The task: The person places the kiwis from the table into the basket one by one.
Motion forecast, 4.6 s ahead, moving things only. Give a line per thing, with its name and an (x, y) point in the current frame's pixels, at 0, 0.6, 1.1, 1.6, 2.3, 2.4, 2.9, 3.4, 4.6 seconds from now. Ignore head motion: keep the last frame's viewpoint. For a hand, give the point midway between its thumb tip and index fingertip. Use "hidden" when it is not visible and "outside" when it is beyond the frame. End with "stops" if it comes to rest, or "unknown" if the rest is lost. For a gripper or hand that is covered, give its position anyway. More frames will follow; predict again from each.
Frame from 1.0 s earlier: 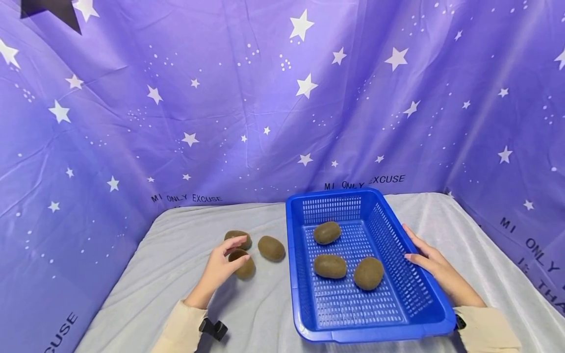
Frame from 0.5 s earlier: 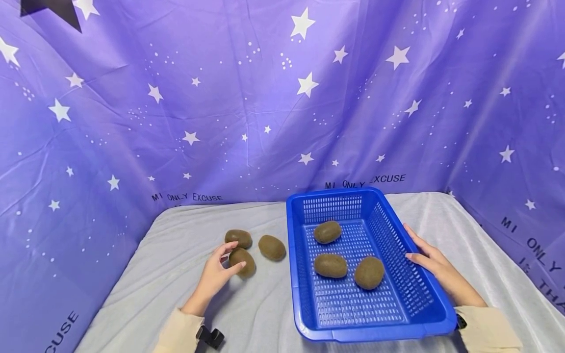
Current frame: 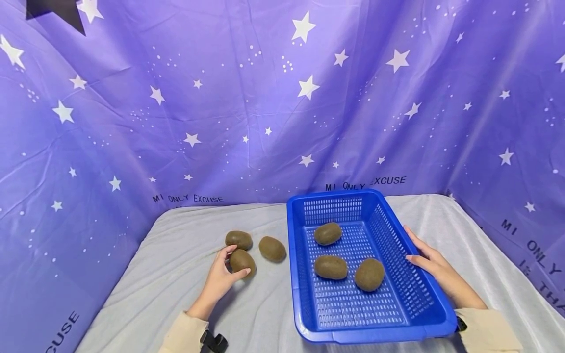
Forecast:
brown kiwi: (243, 264) (243, 263) (243, 262) (245, 258) (257, 251) (259, 249) (272, 241) (287, 237) (307, 238)
left hand: (245, 260) (248, 263) (247, 261) (249, 257) (261, 250) (264, 247) (275, 238) (291, 234) (313, 236)

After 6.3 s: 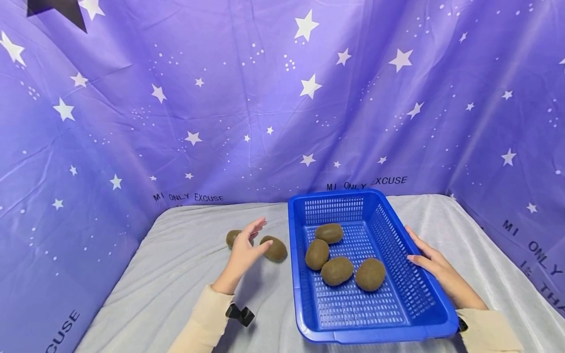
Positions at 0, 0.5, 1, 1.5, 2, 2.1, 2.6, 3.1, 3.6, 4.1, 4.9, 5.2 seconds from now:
brown kiwi: (237, 239) (237, 239) (237, 239) (237, 239) (239, 240) (238, 241) (239, 241) (239, 240) (239, 240) (240, 237) (257, 231) (263, 229)
left hand: (272, 231) (257, 231) (249, 230) (242, 229) (243, 235) (243, 237) (243, 237) (244, 238) (244, 238) (246, 235) (263, 229) (270, 227)

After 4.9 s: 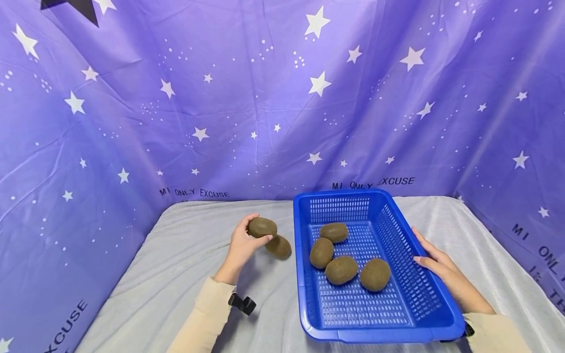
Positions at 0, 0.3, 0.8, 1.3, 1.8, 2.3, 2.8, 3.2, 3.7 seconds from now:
brown kiwi: (262, 228) (269, 227) (290, 232) (310, 239) (325, 289) stops
brown kiwi: (278, 246) (278, 246) (278, 246) (278, 246) (278, 246) (278, 246) (279, 248) (279, 249) (276, 231)
left hand: (268, 226) (275, 225) (296, 229) (319, 237) (296, 226) (283, 237) (287, 242) (287, 243) (285, 226)

